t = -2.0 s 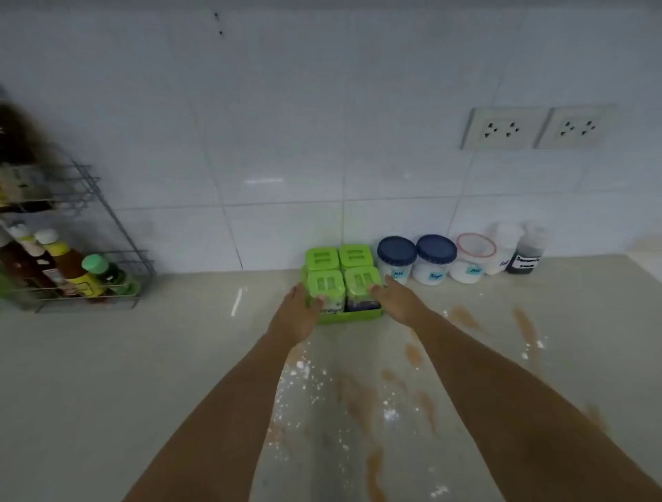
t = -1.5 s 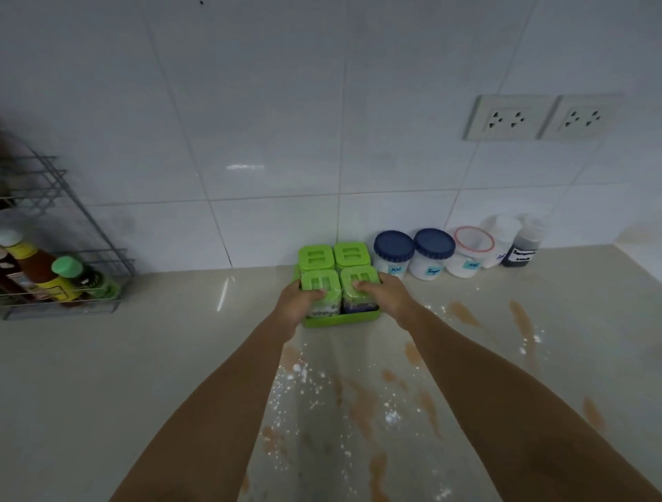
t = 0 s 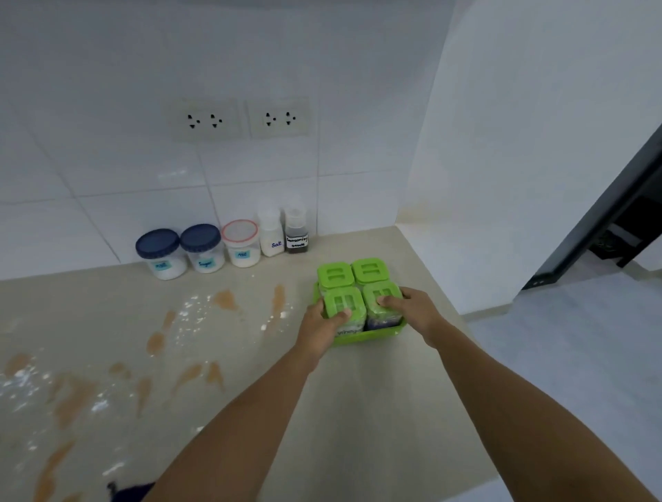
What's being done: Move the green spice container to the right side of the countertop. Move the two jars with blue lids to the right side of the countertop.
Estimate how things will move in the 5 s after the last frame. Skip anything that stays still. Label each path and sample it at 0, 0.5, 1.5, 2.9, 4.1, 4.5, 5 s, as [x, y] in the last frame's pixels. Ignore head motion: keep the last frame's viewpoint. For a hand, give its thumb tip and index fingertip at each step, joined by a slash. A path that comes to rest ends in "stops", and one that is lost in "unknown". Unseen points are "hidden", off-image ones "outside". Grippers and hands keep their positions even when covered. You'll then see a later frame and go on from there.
green spice container set: [358, 300] [368, 291] [367, 283] stops
white jar with blue lid: [161, 254] [161, 254] [161, 254] [152, 259] [326, 355] [402, 356] [414, 346]
white sugar jar with blue lid: [203, 248] [203, 248] [203, 248] [195, 258] [390, 346] [450, 353] [450, 341]
left hand: [351, 312]/[346, 300] [373, 318]/[354, 294] [199, 285]/[165, 258] [158, 259]/[148, 249] [341, 362]/[329, 328] [422, 374]/[396, 334] [438, 369]/[404, 323]
right hand: [379, 302]/[379, 299] [384, 295]/[389, 282] [270, 276]/[297, 244] [181, 268]/[200, 235] [377, 363]/[388, 311] [443, 371]/[454, 318] [448, 357]/[455, 314]

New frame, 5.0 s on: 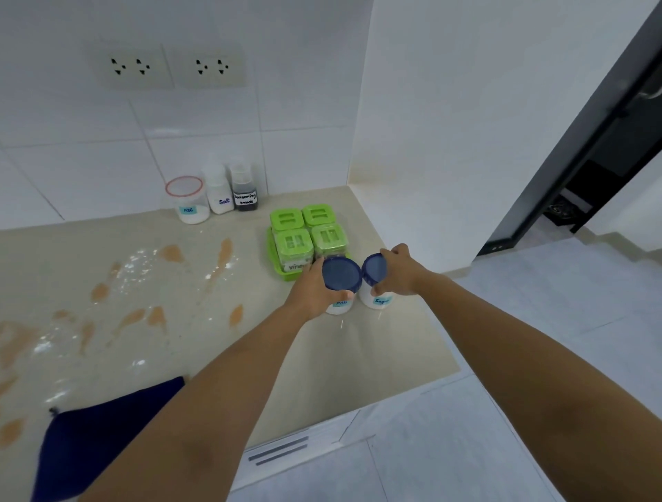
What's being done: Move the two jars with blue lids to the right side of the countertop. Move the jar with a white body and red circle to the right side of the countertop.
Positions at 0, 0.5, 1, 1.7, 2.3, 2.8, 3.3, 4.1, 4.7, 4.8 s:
white jar with red-rimmed lid: [188, 199] [188, 199] [188, 199] [188, 199] [181, 212] [193, 236] [281, 316] [299, 330] stops
left hand: [357, 300]/[336, 266] [326, 292]/[299, 254] [123, 252]/[110, 242] [97, 255]/[85, 242] [96, 256]/[85, 244] [144, 289]/[136, 270] [216, 399]/[207, 366] [211, 407]/[209, 363] [192, 241]/[182, 221] [193, 226]/[184, 208]
right hand: [371, 293]/[382, 257] [363, 273]/[371, 232] [208, 230]/[231, 192] [159, 197]/[184, 174] [155, 211]/[178, 187] [162, 239]/[190, 203] [256, 329]/[278, 277] [272, 348]/[297, 295] [247, 234]/[268, 203] [244, 223]/[265, 194]

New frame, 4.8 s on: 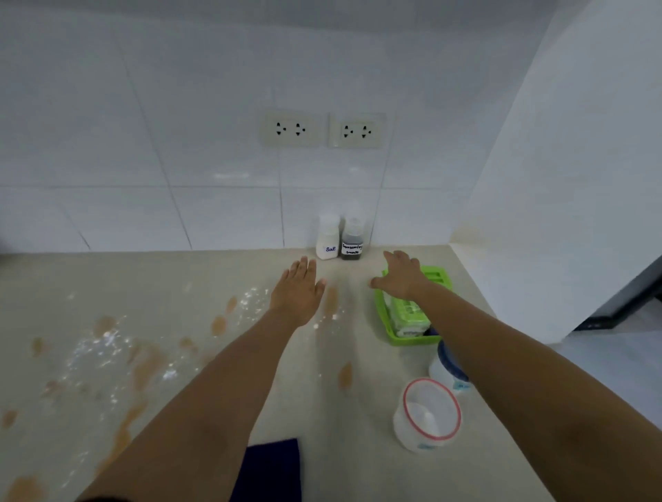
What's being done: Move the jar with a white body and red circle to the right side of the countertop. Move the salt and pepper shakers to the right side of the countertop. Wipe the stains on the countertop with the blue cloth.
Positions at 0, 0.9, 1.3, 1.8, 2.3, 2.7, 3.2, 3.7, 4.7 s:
white salt shaker: [328, 238] [332, 234] [330, 235] [345, 251] [427, 316] [514, 404] [492, 425] [497, 429] [477, 445]
clear black pepper shaker: [353, 239] [349, 238] [348, 241] [375, 253] [479, 328] [581, 431] [557, 454] [561, 456] [525, 494]
dark blue cloth: [269, 473] [269, 473] [269, 473] [269, 473] [269, 473] [269, 473] [269, 473] [269, 473] [244, 473]
left hand: [321, 278]/[311, 257] [333, 229]/[323, 207] [336, 230]/[325, 212] [356, 240]/[346, 217] [446, 299]/[428, 263] [534, 394]/[511, 350] [507, 423]/[492, 380] [508, 422]/[491, 373] outside
right hand: [368, 281]/[387, 252] [346, 235]/[361, 214] [344, 233]/[357, 224] [373, 237]/[384, 219] [475, 306]/[495, 273] [579, 408]/[592, 366] [558, 436]/[572, 401] [556, 440]/[573, 400] outside/[201, 472]

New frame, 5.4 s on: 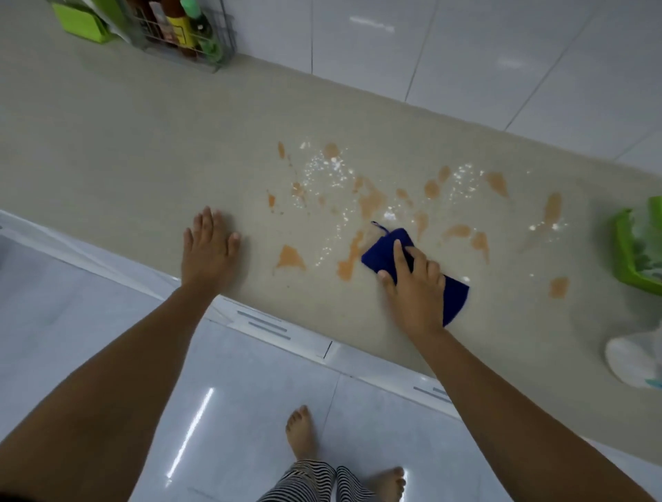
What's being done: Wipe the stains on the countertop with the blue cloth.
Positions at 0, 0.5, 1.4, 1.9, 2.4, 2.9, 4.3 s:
dark blue cloth: [414, 275] [312, 235] [313, 218] [282, 225] [250, 170] [322, 160] [395, 243]
left hand: [232, 233]/[211, 212] [226, 226]/[211, 205] [206, 202]/[194, 183] [205, 202]/[193, 183] [205, 200]/[192, 181] [204, 202]/[193, 182] [292, 209]/[285, 185]
right hand: [386, 269]/[401, 247] [286, 237]/[295, 207] [296, 213]/[299, 194] [263, 221]/[265, 201] [235, 164]/[242, 144] [315, 149]/[335, 137] [383, 247]/[393, 225]

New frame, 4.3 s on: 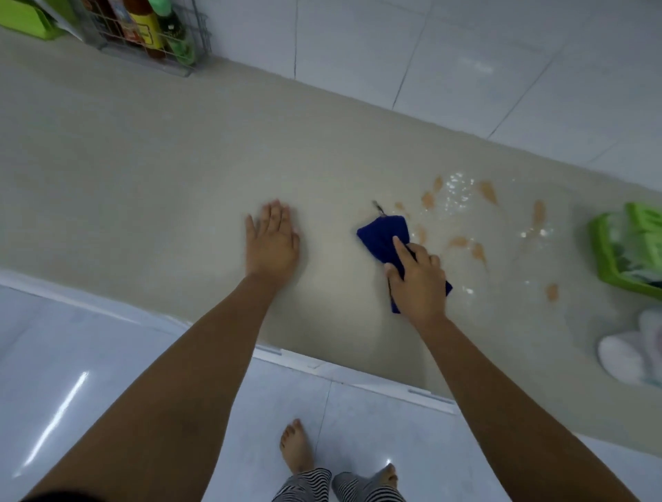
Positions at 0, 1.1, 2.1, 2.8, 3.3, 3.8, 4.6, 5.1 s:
dark blue cloth: [401, 261] [568, 341] [550, 264] [571, 205] [492, 192] [492, 235] [473, 194] [464, 144]
left hand: [291, 230]/[281, 203] [375, 239]/[363, 214] [370, 239]/[353, 215] [372, 236]/[352, 212] [370, 235]/[351, 212] [364, 235]/[353, 211] [370, 235]/[353, 212] [374, 232]/[353, 210]
right hand: [389, 266]/[396, 242] [557, 330]/[579, 321] [547, 258]/[563, 244] [561, 204]/[591, 195] [500, 198]/[489, 178] [488, 243]/[493, 221] [480, 197]/[483, 175] [466, 149]/[453, 137]

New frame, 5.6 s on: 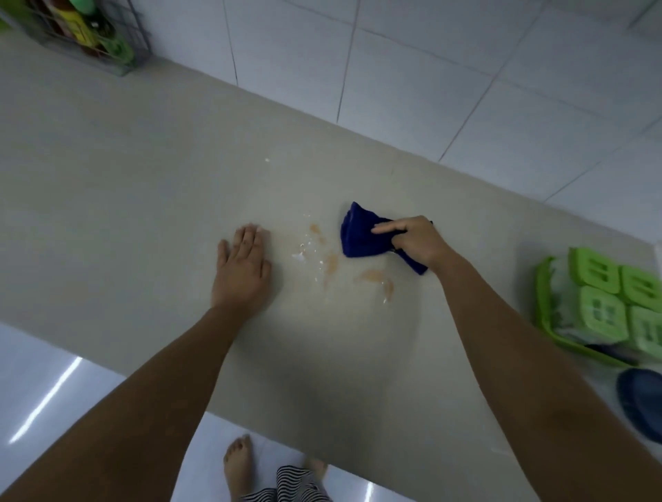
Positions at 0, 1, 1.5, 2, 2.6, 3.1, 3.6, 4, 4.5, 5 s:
dark blue cloth: [381, 237] [309, 220] [278, 230] [355, 315] [378, 249] [326, 403] [320, 401] [438, 441] [355, 393] [301, 277]
left hand: [265, 259]/[257, 229] [217, 266]/[216, 237] [216, 263]/[214, 232] [247, 276]/[247, 242] [272, 292]/[278, 255] [269, 303]/[274, 268] [250, 328]/[255, 289] [269, 340]/[274, 302] [182, 322]/[187, 283] [135, 299]/[143, 262]
right hand: [398, 247]/[374, 232] [322, 226]/[324, 204] [297, 237]/[266, 223] [379, 316]/[345, 302] [378, 253]/[372, 223] [334, 413]/[306, 376] [331, 410]/[298, 372] [457, 461]/[429, 408] [333, 389]/[372, 365] [294, 272]/[316, 246]

